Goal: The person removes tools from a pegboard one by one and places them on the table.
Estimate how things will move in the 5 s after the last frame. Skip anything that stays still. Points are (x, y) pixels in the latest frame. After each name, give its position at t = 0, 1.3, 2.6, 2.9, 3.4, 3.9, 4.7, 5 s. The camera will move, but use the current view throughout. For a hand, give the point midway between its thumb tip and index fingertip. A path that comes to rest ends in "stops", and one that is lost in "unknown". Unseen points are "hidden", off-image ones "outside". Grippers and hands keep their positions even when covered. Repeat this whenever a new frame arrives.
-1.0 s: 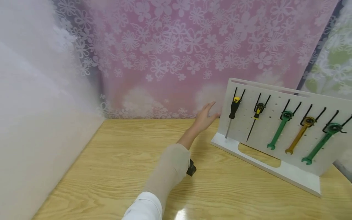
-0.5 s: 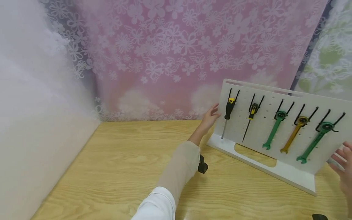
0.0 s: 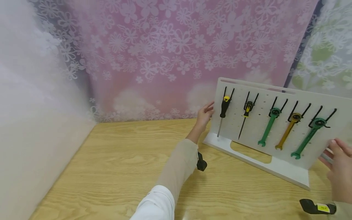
white pegboard stand: (267, 130) (257, 128) (240, 128) (235, 128) (228, 127) (221, 125) (210, 125) (206, 124)
large black and yellow screwdriver: (223, 114) (214, 119) (200, 123) (196, 123) (190, 124) (184, 123) (174, 124) (171, 124)
small black and yellow screwdriver: (245, 117) (237, 120) (222, 122) (218, 122) (211, 122) (205, 121) (195, 121) (191, 121)
left hand: (217, 106) (207, 110) (192, 115) (188, 116) (182, 116) (176, 116) (166, 118) (163, 118)
right hand: (334, 139) (320, 135) (299, 130) (292, 127) (283, 125) (275, 124) (262, 121) (258, 120)

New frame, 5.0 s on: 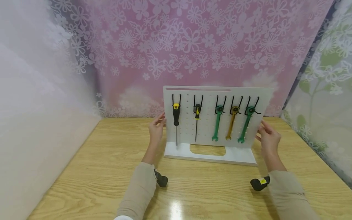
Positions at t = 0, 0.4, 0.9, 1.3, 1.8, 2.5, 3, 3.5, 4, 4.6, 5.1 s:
white pegboard stand: (212, 123) (208, 123) (204, 122) (200, 122) (195, 121) (193, 121) stops
large black and yellow screwdriver: (177, 122) (173, 122) (169, 123) (165, 122) (160, 122) (157, 122) stops
small black and yellow screwdriver: (197, 120) (194, 120) (189, 120) (185, 119) (181, 119) (178, 119) stops
left hand: (169, 116) (165, 116) (162, 116) (158, 116) (154, 116) (151, 116) (150, 116) (150, 116) (148, 117) (155, 116) (159, 118)
right hand: (264, 122) (259, 121) (254, 119) (249, 119) (244, 119) (241, 118) (240, 117) (239, 119) (227, 130) (182, 136) (164, 136)

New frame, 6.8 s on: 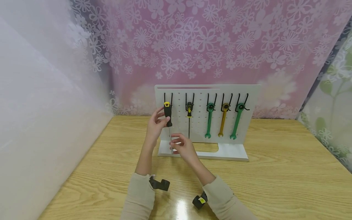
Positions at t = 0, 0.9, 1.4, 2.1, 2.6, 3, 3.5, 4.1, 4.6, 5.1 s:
left hand: (170, 112) (170, 109) (169, 109) (169, 108) (169, 107) (168, 107) (169, 106) stops

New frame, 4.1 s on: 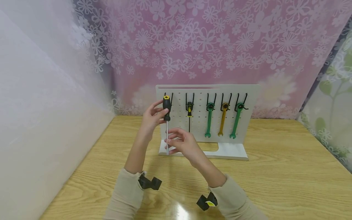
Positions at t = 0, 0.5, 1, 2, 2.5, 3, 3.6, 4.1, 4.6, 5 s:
large black and yellow screwdriver: (167, 121) (167, 121) (167, 121) (192, 128) (209, 135) (227, 141) (242, 144) (252, 145) (257, 146) (258, 148)
left hand: (169, 105) (169, 104) (169, 103) (192, 111) (209, 119) (226, 126) (241, 129) (252, 131) (257, 132) (258, 135)
right hand: (171, 136) (170, 136) (171, 137) (196, 145) (214, 152) (232, 157) (248, 158) (257, 159) (263, 158) (265, 160)

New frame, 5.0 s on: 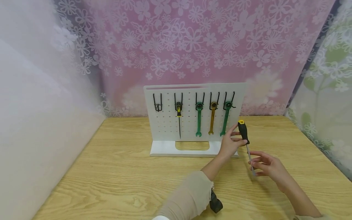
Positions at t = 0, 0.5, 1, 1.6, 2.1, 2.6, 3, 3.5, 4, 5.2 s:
large black and yellow screwdriver: (246, 145) (250, 152) (254, 156) (257, 158) stops
left hand: (246, 132) (248, 139) (252, 143) (256, 147) (257, 149) stops
right hand: (253, 156) (257, 163) (260, 166) (264, 167) (265, 168) (265, 168) (267, 168) stops

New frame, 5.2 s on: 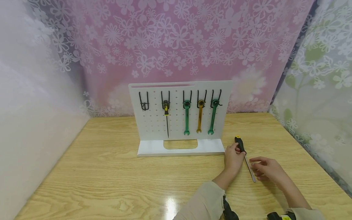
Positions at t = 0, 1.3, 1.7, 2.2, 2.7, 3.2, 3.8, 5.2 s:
left hand: (245, 147) (234, 136) (226, 129) (207, 122) (183, 119) (167, 114) (168, 113) (170, 113)
right hand: (254, 162) (248, 151) (240, 146) (220, 138) (197, 132) (180, 127) (172, 129) (171, 134)

